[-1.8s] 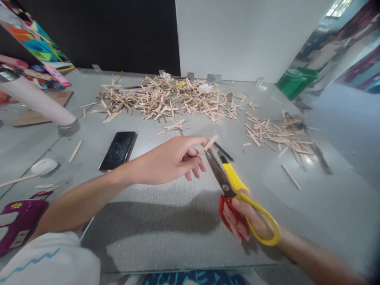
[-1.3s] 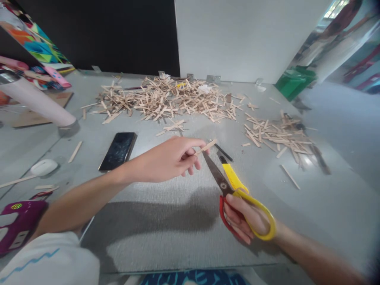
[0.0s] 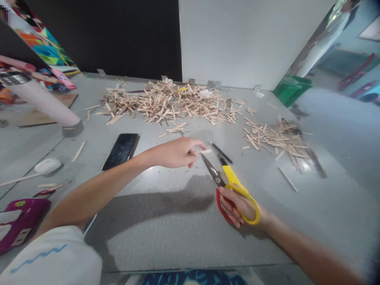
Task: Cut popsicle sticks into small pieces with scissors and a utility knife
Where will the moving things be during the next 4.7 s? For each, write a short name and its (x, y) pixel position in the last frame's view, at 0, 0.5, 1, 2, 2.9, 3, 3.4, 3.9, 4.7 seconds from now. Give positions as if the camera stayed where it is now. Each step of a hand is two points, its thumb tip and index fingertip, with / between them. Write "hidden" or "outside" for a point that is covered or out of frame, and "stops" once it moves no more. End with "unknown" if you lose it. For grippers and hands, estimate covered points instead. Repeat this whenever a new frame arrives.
red and yellow scissors: (222, 185) (227, 188) (227, 190) (232, 184) (227, 182) (223, 182) (222, 177) stops
notched popsicle stick: (204, 151) (206, 147) (209, 152) (203, 150) (188, 152) (187, 152) (184, 153) (184, 150) (184, 150)
left hand: (198, 161)/(207, 155) (199, 158)/(205, 154) (201, 155)/(201, 155) (198, 142)/(200, 148) (162, 103)/(165, 106) (165, 107)/(168, 109) (183, 147)/(181, 149) unknown
right hand: (217, 186)/(230, 211) (227, 188)/(232, 214) (224, 192)/(233, 220) (229, 187)/(235, 213) (215, 186)/(229, 203) (214, 186)/(231, 201) (219, 184)/(227, 193) (219, 184)/(226, 192) (219, 182)/(229, 191)

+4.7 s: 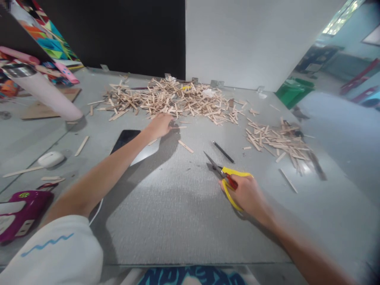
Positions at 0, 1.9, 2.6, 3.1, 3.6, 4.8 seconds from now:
red and yellow scissors: (223, 176) (258, 165) stops
notched popsicle stick: (186, 146) (186, 146) (186, 146) (186, 146) hidden (156, 143)
plain popsicle stick: hidden hidden hidden hidden (215, 159) (204, 137)
left hand: (175, 128)/(176, 124) (231, 119)/(234, 121) (189, 144)/(195, 132) (172, 139)/(174, 137) unknown
right hand: (221, 181)/(230, 191) (188, 159)/(174, 141) (262, 139)/(265, 135) (255, 137)/(259, 131) (226, 162)/(225, 164) (211, 140)/(210, 144)

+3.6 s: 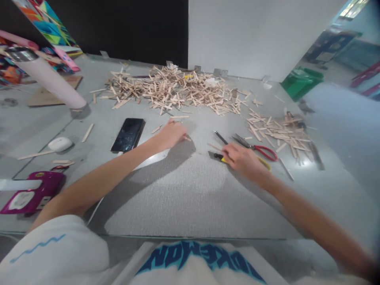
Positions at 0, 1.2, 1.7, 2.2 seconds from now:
yellow utility knife: (226, 160) hidden (252, 151) hidden
plain popsicle stick: (216, 148) (206, 126) (171, 188) (202, 119)
right hand: (227, 150)/(225, 153) (213, 129)/(211, 134) (185, 180)/(183, 187) (210, 123)/(206, 125)

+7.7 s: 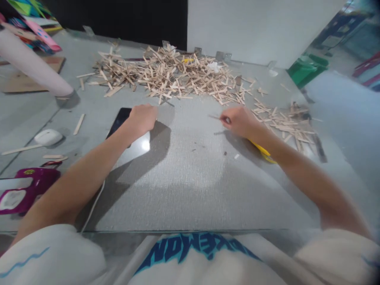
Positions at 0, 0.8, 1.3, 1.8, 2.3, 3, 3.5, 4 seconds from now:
plain popsicle stick: (216, 117) (202, 110) (170, 171) (197, 107) (202, 130) (204, 108) (198, 119) (211, 144)
right hand: (224, 123)/(223, 127) (208, 110)/(208, 115) (182, 163)/(177, 169) (196, 107)/(197, 113) (210, 131)/(202, 132) (208, 101)/(210, 109) (212, 118)/(203, 119) (222, 144)/(218, 145)

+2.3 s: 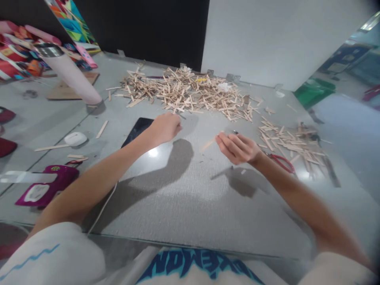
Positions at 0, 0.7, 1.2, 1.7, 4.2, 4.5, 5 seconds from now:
black pencil: (245, 140) (245, 140) (245, 140) (245, 140) (245, 140) (243, 137) (252, 145)
plain popsicle stick: (211, 142) (213, 122) (208, 132) (220, 157) (217, 170) stops
left hand: (179, 127)/(178, 131) (183, 127)/(186, 128) (197, 127)/(198, 135) (214, 163)/(218, 160) (199, 156)/(207, 159) (206, 173)/(205, 176) (212, 189)/(216, 179)
right hand: (219, 145)/(211, 145) (218, 116)/(219, 124) (222, 133)/(212, 132) (231, 159)/(227, 159) (262, 136)/(253, 127) (240, 137)/(240, 135) (244, 137)/(245, 138)

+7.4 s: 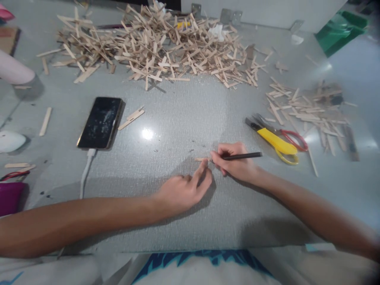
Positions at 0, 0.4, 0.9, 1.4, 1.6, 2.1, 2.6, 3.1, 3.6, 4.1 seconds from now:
black pencil: (237, 156) (239, 156) (239, 155) (238, 154) (238, 154) (247, 150) (237, 152) stops
right hand: (206, 154)/(222, 165) (208, 153)/(223, 164) (208, 152)/(222, 164) (209, 153)/(223, 164) (209, 154)/(223, 165) (211, 142)/(225, 158) (205, 151)/(221, 162) (206, 152)/(223, 163) (208, 152)/(221, 163) (204, 151)/(220, 162)

